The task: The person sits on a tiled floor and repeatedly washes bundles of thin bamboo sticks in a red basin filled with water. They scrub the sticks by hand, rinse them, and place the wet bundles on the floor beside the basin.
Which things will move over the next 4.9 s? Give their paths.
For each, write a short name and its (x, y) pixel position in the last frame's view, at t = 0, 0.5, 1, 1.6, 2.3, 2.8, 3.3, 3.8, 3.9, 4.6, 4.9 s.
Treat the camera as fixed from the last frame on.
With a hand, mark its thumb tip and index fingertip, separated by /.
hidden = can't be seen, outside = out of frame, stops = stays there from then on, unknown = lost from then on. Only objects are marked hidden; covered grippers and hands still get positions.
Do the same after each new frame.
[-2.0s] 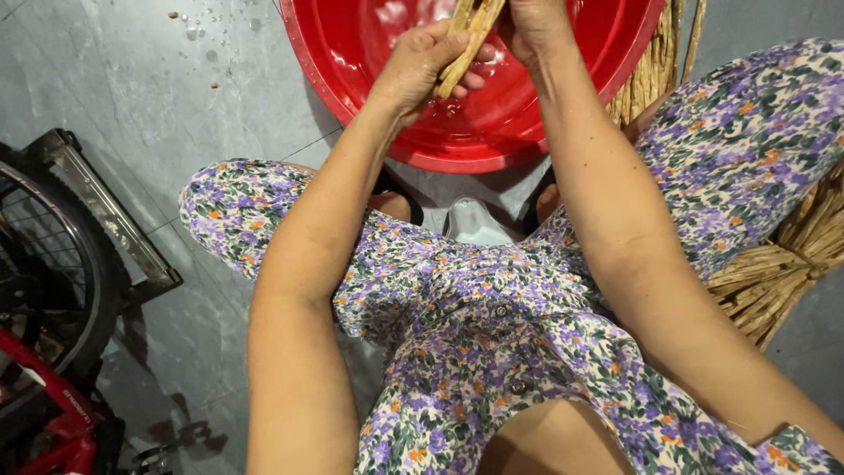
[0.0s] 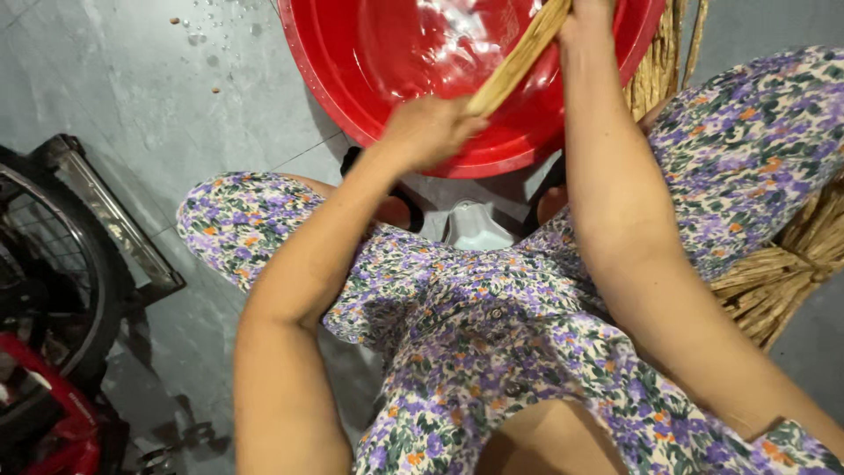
small bundle of thin tan sticks: (521, 59) (504, 42) (351, 41) (423, 19) (433, 11) (435, 30) (627, 90) outside (843, 117) (815, 34) (815, 34)
left hand: (481, 122)/(469, 113) (502, 69)/(501, 48) (370, 33)/(375, 21) (432, 37)/(427, 26) (456, 50)/(451, 70) outside outside outside (417, 1)/(423, 6) (410, 37)/(409, 44) (413, 39)/(413, 42)

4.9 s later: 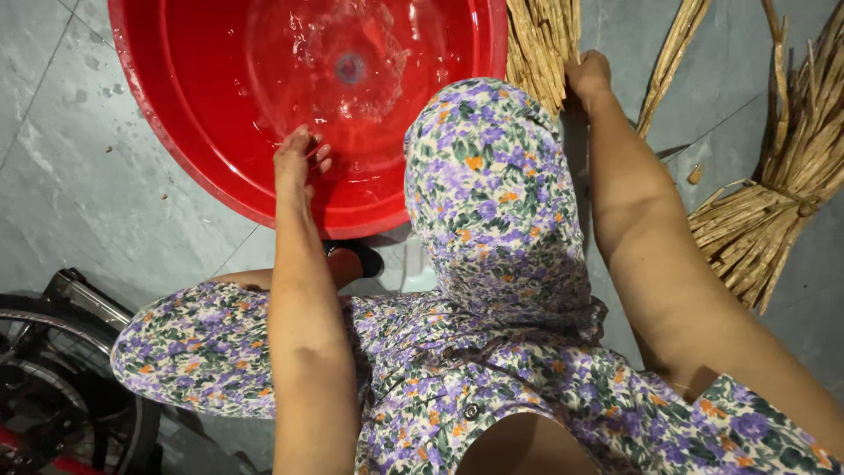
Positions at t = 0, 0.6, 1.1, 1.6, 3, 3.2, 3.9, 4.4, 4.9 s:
small bundle of thin tan sticks: (571, 29) (622, 18) hidden hidden (356, 44) (389, 66) (351, 25) (316, 29) (412, 71)
left hand: (305, 108)/(311, 106) (317, 96)/(321, 89) (302, 95)/(306, 85) (304, 106)/(304, 94) (361, 69)/(367, 69) (352, 113)/(346, 106) (374, 106)/(367, 108) (297, 76)/(300, 73) (361, 130)/(353, 127)
right hand: (553, 46)/(571, 48) outside/(606, 5) (649, 17)/(634, 1) outside (319, 59)/(319, 56) outside (326, 16)/(322, 13) outside outside

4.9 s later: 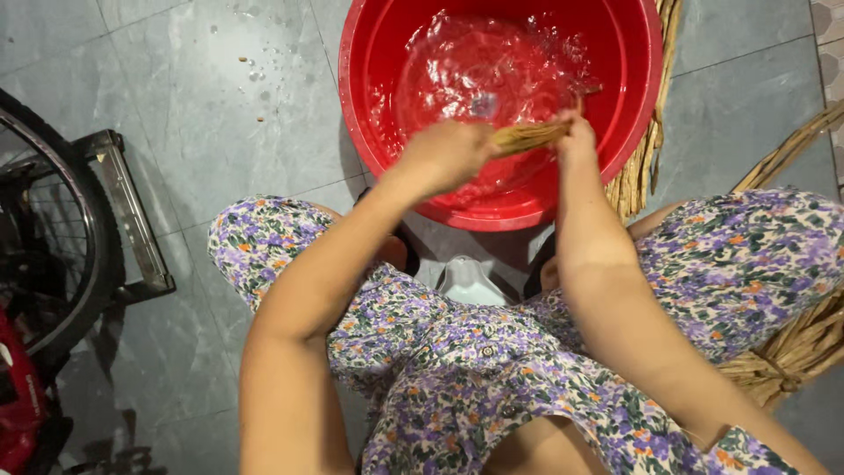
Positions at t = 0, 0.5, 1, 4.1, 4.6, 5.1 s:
small bundle of thin tan sticks: (530, 135) (495, 70) (489, 102) hidden (434, 111) (479, 110)
left hand: (496, 147)/(483, 144) (472, 125)/(472, 117) (440, 120)/(438, 117) unknown
right hand: (566, 96)/(564, 99) (469, 64)/(458, 70) (597, 92)/(565, 97) (484, 95)/(477, 101) (492, 98)/(465, 95) (484, 93)/(463, 102)

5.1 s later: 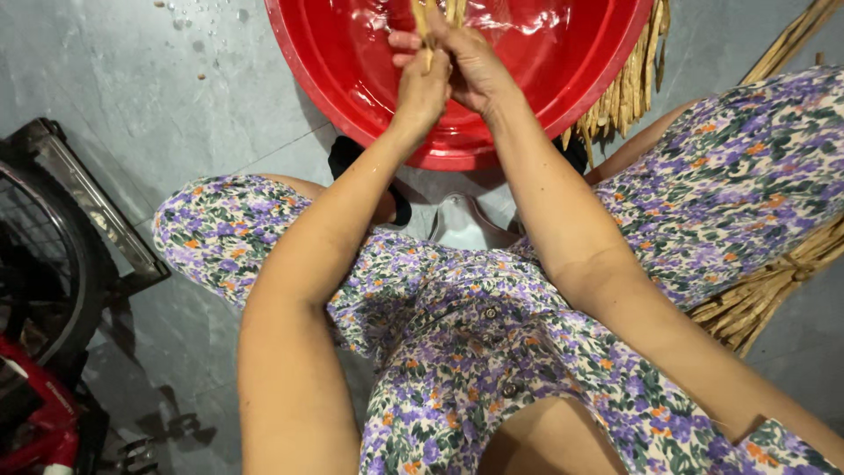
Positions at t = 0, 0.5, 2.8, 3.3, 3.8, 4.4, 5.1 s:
small bundle of thin tan sticks: (438, 16) (492, 56) (486, 51) (457, 55) (429, 58) (441, 61) (414, 40)
left hand: (444, 39)/(449, 58) (454, 88)/(454, 83) (470, 79)/(465, 43) unknown
right hand: outside/(417, 9) outside unknown

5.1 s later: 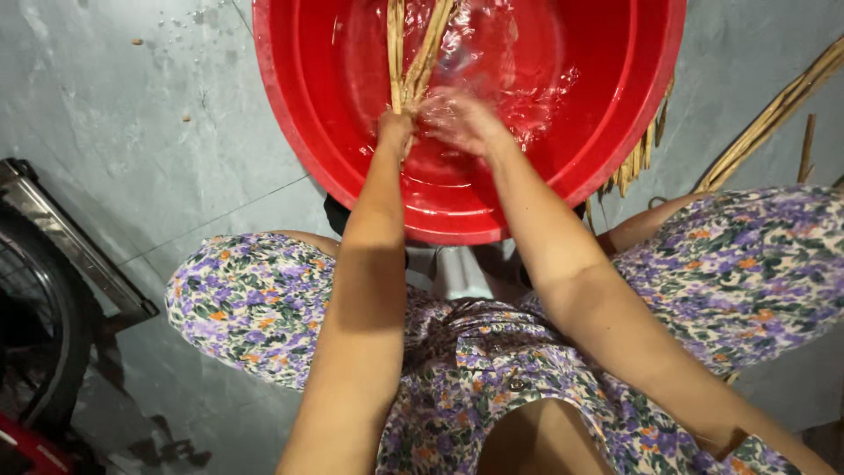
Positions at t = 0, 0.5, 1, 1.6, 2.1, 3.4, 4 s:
small bundle of thin tan sticks: (411, 55) (427, 57) (503, 67) (422, 46) (402, 48) (470, 63) (386, 24)
left hand: (414, 97)/(415, 96) (438, 108)/(431, 117) (498, 147)/(485, 143) (425, 84)/(420, 99) (418, 64)/(420, 65) (480, 136)/(464, 149) (360, 65)/(372, 99)
right hand: (438, 84)/(427, 84) (472, 76)/(484, 78) (490, 40)/(476, 37) (426, 27)/(403, 18) unknown

